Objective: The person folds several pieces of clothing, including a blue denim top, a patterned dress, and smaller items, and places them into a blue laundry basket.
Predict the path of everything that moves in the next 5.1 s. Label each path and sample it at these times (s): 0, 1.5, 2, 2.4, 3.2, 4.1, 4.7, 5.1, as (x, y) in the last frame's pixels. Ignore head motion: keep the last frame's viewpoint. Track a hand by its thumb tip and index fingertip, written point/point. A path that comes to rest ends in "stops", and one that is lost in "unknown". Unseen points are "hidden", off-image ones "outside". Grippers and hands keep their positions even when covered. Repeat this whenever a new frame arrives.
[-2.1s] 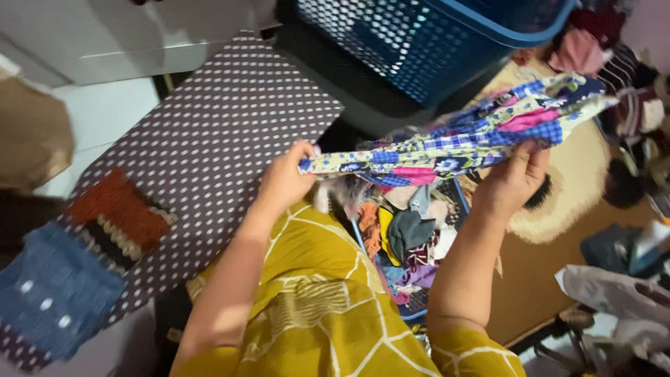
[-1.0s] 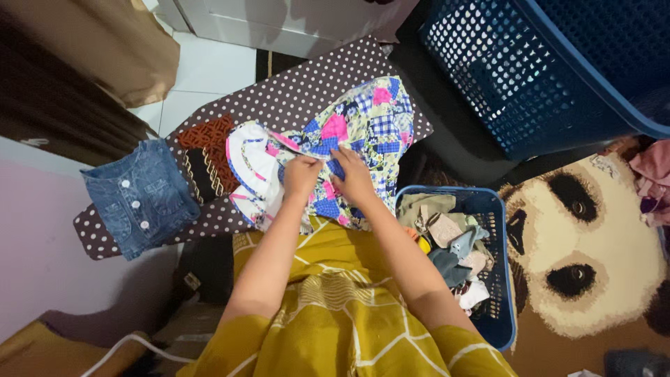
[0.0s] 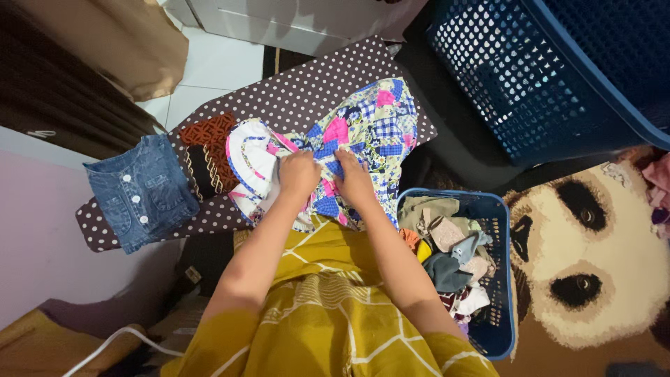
blue and pink patchwork dress with white collar: (328, 150) (357, 174) (376, 164) (372, 166) (463, 199) (503, 231) (488, 231) (484, 203)
left hand: (316, 163)/(311, 162) (337, 181)/(333, 186) (366, 178)/(368, 166) (333, 180)/(323, 156) (444, 208)/(451, 185) (484, 206)/(484, 211) (514, 192)/(518, 196) (511, 187)/(529, 160)
right hand: (336, 178)/(337, 151) (371, 195)/(376, 186) (408, 179)/(403, 177) (372, 209)/(365, 193) (528, 230)/(544, 227) (565, 243)/(577, 239) (541, 230)/(557, 227) (511, 232)/(512, 211)

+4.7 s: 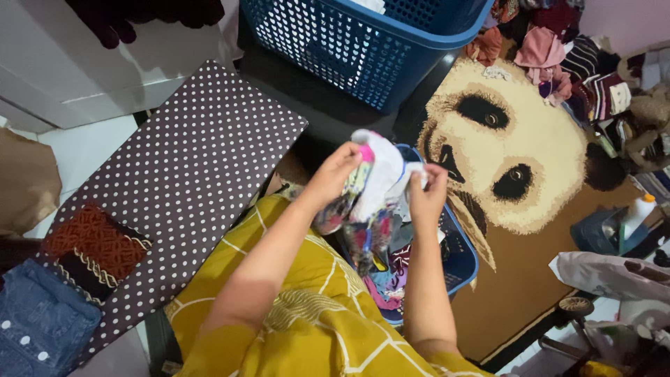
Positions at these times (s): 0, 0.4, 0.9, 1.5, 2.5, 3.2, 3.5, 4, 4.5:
blue and pink patchwork dress with white collar: (368, 197) (354, 175) (368, 146) (218, 209) (199, 230) (194, 218) (201, 217) (184, 218) (184, 220)
left hand: (361, 156)/(367, 158) (347, 155)/(351, 126) (336, 89)/(339, 63) (92, 191)/(84, 181) (36, 270)/(12, 265) (90, 252)/(72, 249) (105, 243)/(92, 244) (96, 213)/(106, 218) (73, 261)/(63, 263)
right hand: (415, 173)/(425, 165) (398, 187)/(394, 168) (461, 154)/(446, 119) (247, 312)/(228, 313) (273, 178)/(265, 178) (135, 269)/(141, 260) (138, 247)/(145, 234) (172, 229)/(176, 235) (147, 250)/(144, 251)

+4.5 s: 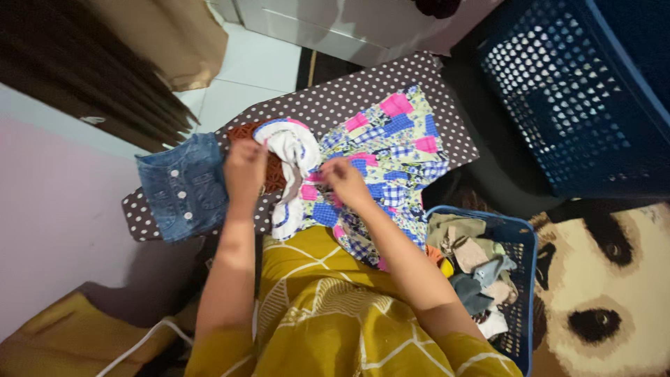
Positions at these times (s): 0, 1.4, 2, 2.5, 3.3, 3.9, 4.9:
blue and pink patchwork dress with white collar: (359, 168) (374, 185) (350, 179) (350, 178) (358, 178) (343, 168) (344, 171)
left hand: (265, 150)/(257, 147) (340, 213)/(339, 218) (266, 190)/(257, 175) (331, 196)/(328, 170) (321, 180)/(312, 170) (287, 152)/(278, 154) (266, 155)/(263, 148)
right hand: (319, 175)/(314, 174) (375, 148)/(378, 133) (364, 147)/(360, 126) (412, 240)/(406, 231) (414, 199)/(409, 195) (351, 143)/(349, 138) (391, 190)/(397, 173)

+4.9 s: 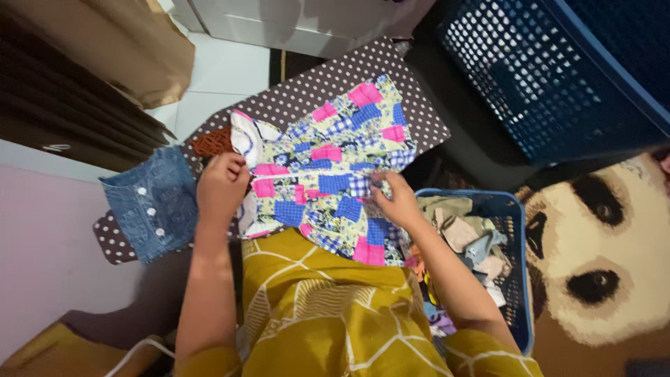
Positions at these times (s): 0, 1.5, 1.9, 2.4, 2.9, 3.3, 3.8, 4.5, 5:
blue and pink patchwork dress with white collar: (327, 176) (350, 149) (362, 152) (358, 154) (350, 155) (354, 148) (340, 143) (353, 126) (352, 115)
left hand: (245, 169)/(241, 161) (314, 161)/(308, 159) (386, 124)/(375, 127) (426, 113)/(432, 111) (404, 111)/(410, 105) (398, 146)/(402, 129) (377, 151)/(380, 130) (381, 112)/(385, 91) (389, 133)/(389, 115)
right hand: (377, 190)/(380, 172) (413, 121)/(410, 123) (421, 128)/(423, 126) (420, 162)/(413, 158) (432, 199)/(430, 198) (450, 160)/(455, 149) (392, 124)/(391, 106) (402, 64)/(409, 62) (415, 59)/(424, 50)

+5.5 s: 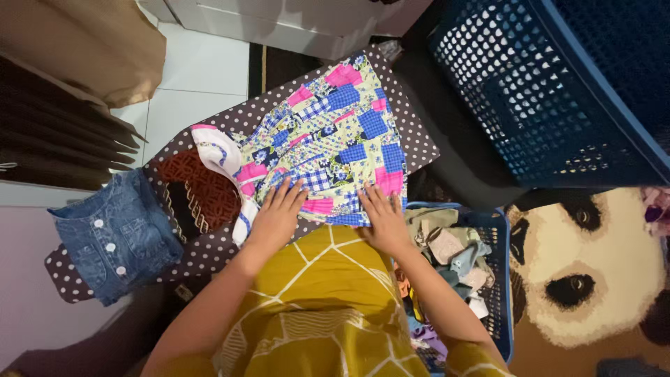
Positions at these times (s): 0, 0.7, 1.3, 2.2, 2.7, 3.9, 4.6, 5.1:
blue and pink patchwork dress with white collar: (314, 155) (316, 149) (325, 157) (327, 164) (320, 186) (322, 183) (321, 175) (313, 167)
left hand: (292, 215)/(306, 189) (267, 184)/(282, 162) (274, 201)/(306, 180) (331, 114)/(313, 90) (371, 191)/(378, 186) (342, 172)/(342, 173) (316, 150)/(332, 158) (299, 143)/(316, 144)
right hand: (359, 227)/(362, 190) (342, 212)/(341, 182) (428, 179)/(421, 176) (348, 179)/(348, 154) (444, 182)/(423, 180) (416, 189)/(409, 175) (405, 165)/(406, 158) (369, 160)/(366, 165)

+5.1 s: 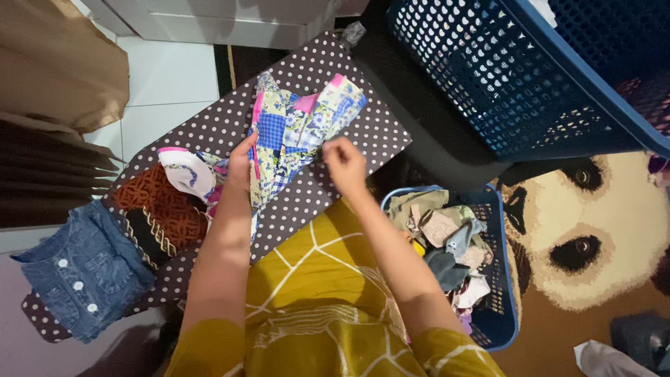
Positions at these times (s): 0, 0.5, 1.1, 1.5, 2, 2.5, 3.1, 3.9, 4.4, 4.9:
blue and pink patchwork dress with white collar: (274, 155) (271, 155) (279, 157) (282, 160) (289, 160) (281, 163) (290, 173) (310, 154) stops
left hand: (255, 133)/(273, 131) (249, 130)/(268, 127) (269, 138)/(287, 144) (275, 144)/(290, 151) (280, 156)/(288, 160) (321, 194)/(325, 178) (344, 198)/(342, 165) (326, 94)/(317, 105) (323, 81)/(316, 90) (359, 72)/(361, 64)
right hand: (326, 138)/(325, 144) (324, 134)/(325, 142) (354, 126)/(355, 127) (356, 122)/(352, 123) (355, 110)/(361, 112) (390, 135)/(358, 139) (367, 137)/(363, 125) (333, 159)/(320, 144) (373, 98)/(376, 87) (351, 95)/(351, 100)

